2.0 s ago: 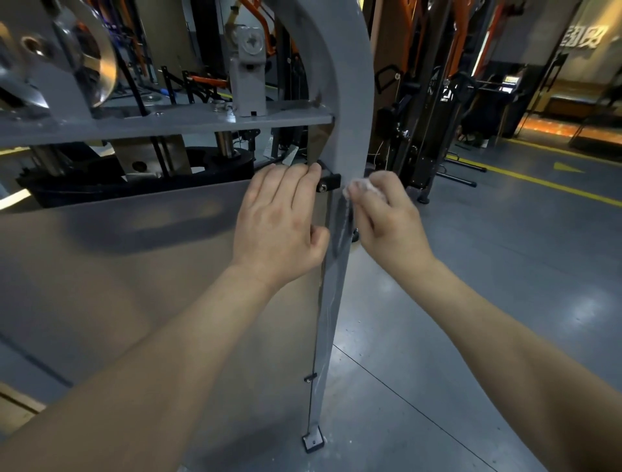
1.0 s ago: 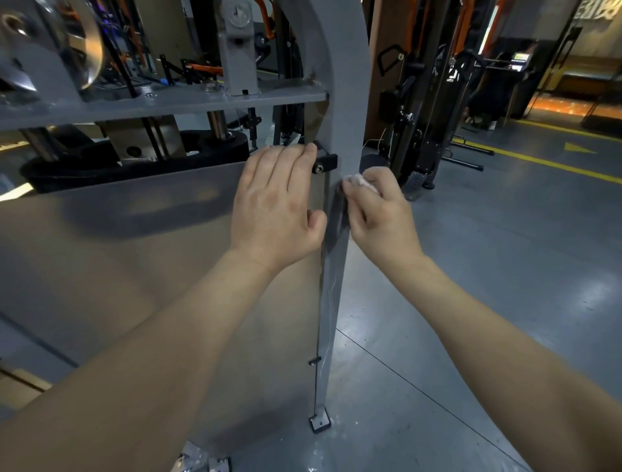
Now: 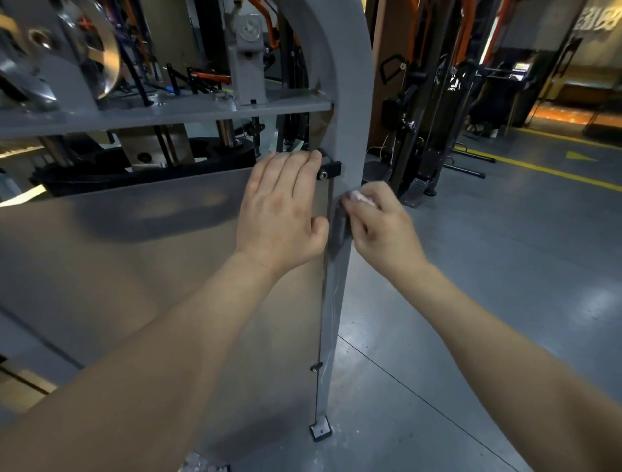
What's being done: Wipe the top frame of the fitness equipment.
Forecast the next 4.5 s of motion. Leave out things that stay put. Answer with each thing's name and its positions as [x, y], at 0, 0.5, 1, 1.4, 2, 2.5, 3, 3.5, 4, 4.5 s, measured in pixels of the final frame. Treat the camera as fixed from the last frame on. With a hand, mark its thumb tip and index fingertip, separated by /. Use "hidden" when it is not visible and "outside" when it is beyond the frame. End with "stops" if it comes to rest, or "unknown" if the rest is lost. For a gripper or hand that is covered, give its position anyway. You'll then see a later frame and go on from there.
crumpled white cleaning wipe: [361, 199] [366, 239] [370, 265] [368, 255] [350, 173] [349, 176] [350, 191] [345, 194] [347, 212] [341, 241]
left hand: [310, 212]/[307, 155] [313, 215]/[311, 158] [346, 246]/[338, 251] [364, 242]/[366, 255] [318, 187]/[314, 200] [311, 202]/[300, 214] [315, 206]/[296, 221] [309, 215]/[294, 225] [315, 223]/[296, 223] [312, 228]/[294, 220]
right hand: [353, 205]/[349, 203] [367, 221]/[354, 217] [361, 257]/[362, 245] [359, 257]/[362, 238] [358, 169]/[358, 154] [359, 166]/[355, 158] [355, 184]/[356, 178] [359, 195]/[350, 179] [356, 214]/[348, 199] [349, 242]/[342, 231]

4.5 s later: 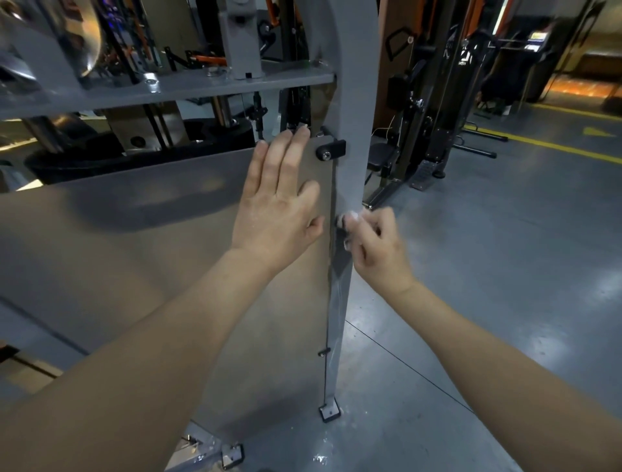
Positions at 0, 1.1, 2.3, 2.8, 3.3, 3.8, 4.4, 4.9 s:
crumpled white cleaning wipe: [347, 225] [346, 223] [344, 200] [347, 217] [346, 252] [346, 262] [342, 285] [345, 339]
left hand: [316, 213]/[297, 204] [316, 209]/[297, 198] [294, 274]/[299, 216] [300, 273]/[300, 213] [308, 284]/[303, 223] [294, 312]/[307, 270] [302, 316]/[303, 290] [328, 342]/[323, 341]
right hand: [356, 226]/[348, 215] [359, 230]/[351, 220] [356, 201]/[349, 196] [361, 215]/[351, 212] [362, 258]/[350, 250] [353, 264]/[347, 267] [349, 287]/[341, 287] [347, 333]/[348, 323]

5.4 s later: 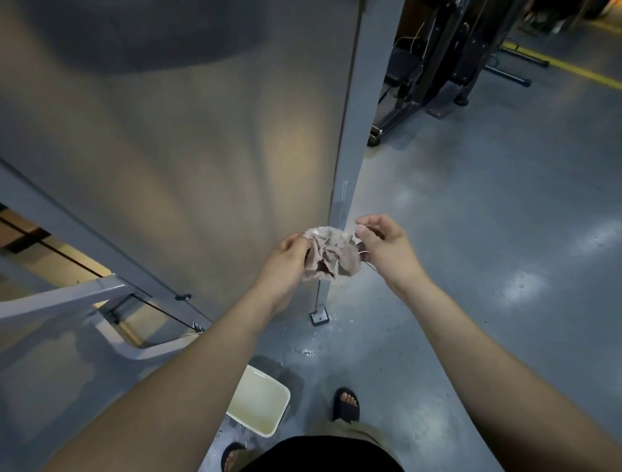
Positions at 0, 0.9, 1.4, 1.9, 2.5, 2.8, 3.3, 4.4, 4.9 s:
crumpled white cleaning wipe: [331, 253] [353, 262] [333, 256] [341, 256] [344, 256] [346, 265] [357, 256] [358, 230] [349, 169]
left hand: [307, 245]/[315, 251] [331, 266]/[336, 252] [310, 241]/[306, 259] [328, 263]/[324, 252] [320, 252]/[317, 247] [333, 255]/[337, 252] [349, 249]/[349, 255] [332, 239]/[334, 233] [312, 228]/[322, 192]
right hand: [361, 229]/[356, 228] [354, 256]/[355, 249] [347, 257]/[357, 260] [347, 252]/[343, 235] [357, 247]/[353, 238] [355, 258]/[354, 254] [355, 249]/[355, 251] [357, 233]/[362, 229] [359, 179]/[351, 169]

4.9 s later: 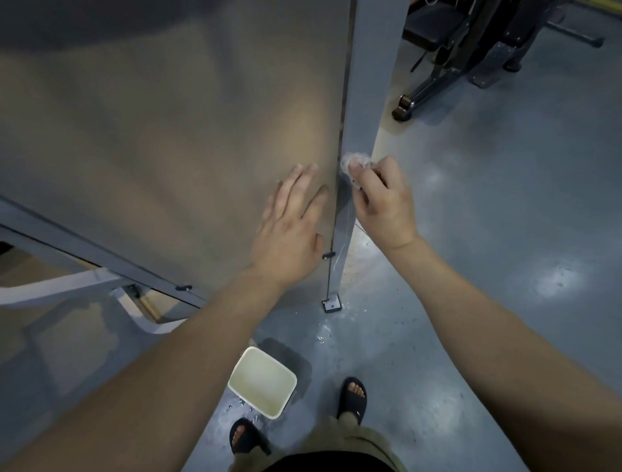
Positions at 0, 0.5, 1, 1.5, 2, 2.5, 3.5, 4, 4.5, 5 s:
crumpled white cleaning wipe: [355, 164] [352, 185] [353, 199] [360, 149] [358, 139] [314, 166] [362, 231] [343, 222] [351, 215] [344, 222]
left hand: [306, 236]/[321, 192] [304, 235]/[312, 191] [303, 238]/[311, 210] [304, 239]/[308, 227] [305, 242]/[307, 228] [277, 250]/[275, 230] [309, 247]/[318, 215] [313, 238]/[332, 190] [312, 234]/[331, 188] [302, 240]/[319, 205]
right hand: [367, 177]/[357, 164] [366, 190]/[360, 185] [364, 215]/[356, 205] [374, 162]/[368, 150] [374, 153]/[365, 137] [327, 180]/[316, 159] [358, 234]/[358, 222] [348, 226]/[345, 228] [353, 220]/[349, 214] [349, 231]/[343, 227]

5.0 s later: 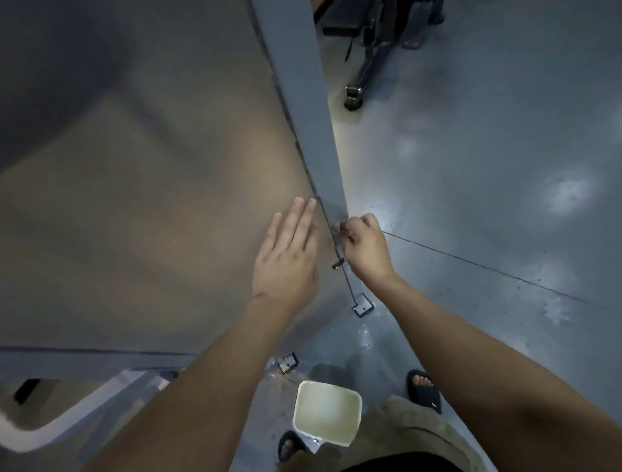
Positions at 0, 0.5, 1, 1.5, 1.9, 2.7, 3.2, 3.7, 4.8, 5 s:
crumpled white cleaning wipe: [339, 228] [365, 283] [345, 236] [354, 248] [353, 248] [351, 254] [360, 267] [351, 266] [354, 272] [348, 270]
left hand: [304, 264]/[307, 222] [306, 272]/[315, 239] [333, 230]/[366, 201] [331, 228]/[365, 199] [334, 228]/[366, 196] [319, 259]/[346, 230] [326, 260]/[348, 232] [328, 281]/[348, 258] [328, 285]/[343, 263] [330, 287]/[343, 262]
right hand: [347, 235]/[340, 233] [361, 277]/[365, 277] [344, 237]/[345, 233] [353, 246]/[351, 245] [349, 246]/[348, 247] [347, 251]/[347, 252] [355, 262]/[359, 262] [351, 259]/[353, 266] [354, 278]/[354, 272] [348, 276]/[349, 269]

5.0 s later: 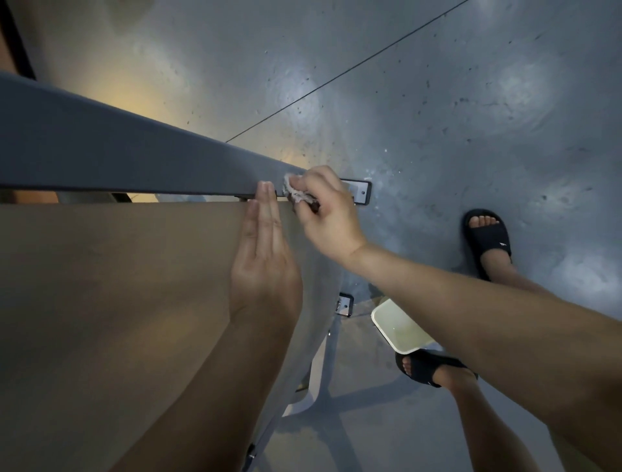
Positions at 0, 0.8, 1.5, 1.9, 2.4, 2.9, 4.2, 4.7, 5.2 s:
crumpled white cleaning wipe: [296, 191] [318, 189] [312, 195] [301, 196] [327, 197] [384, 210] [366, 203] [334, 189] [328, 194]
left hand: [293, 249]/[269, 197] [293, 247]/[263, 213] [283, 239]/[260, 212] [286, 239]/[268, 213] [291, 245]/[269, 238] [352, 238]/[352, 222] [344, 214]/[341, 205] [336, 254]/[326, 227] [332, 252]/[327, 243]
right hand: [305, 198]/[296, 188] [322, 193]/[313, 189] [320, 199]/[312, 193] [313, 203]/[302, 190] [334, 200]/[328, 200] [391, 202]/[385, 200] [361, 201]/[366, 193] [327, 185]/[332, 184] [324, 192]/[324, 193]

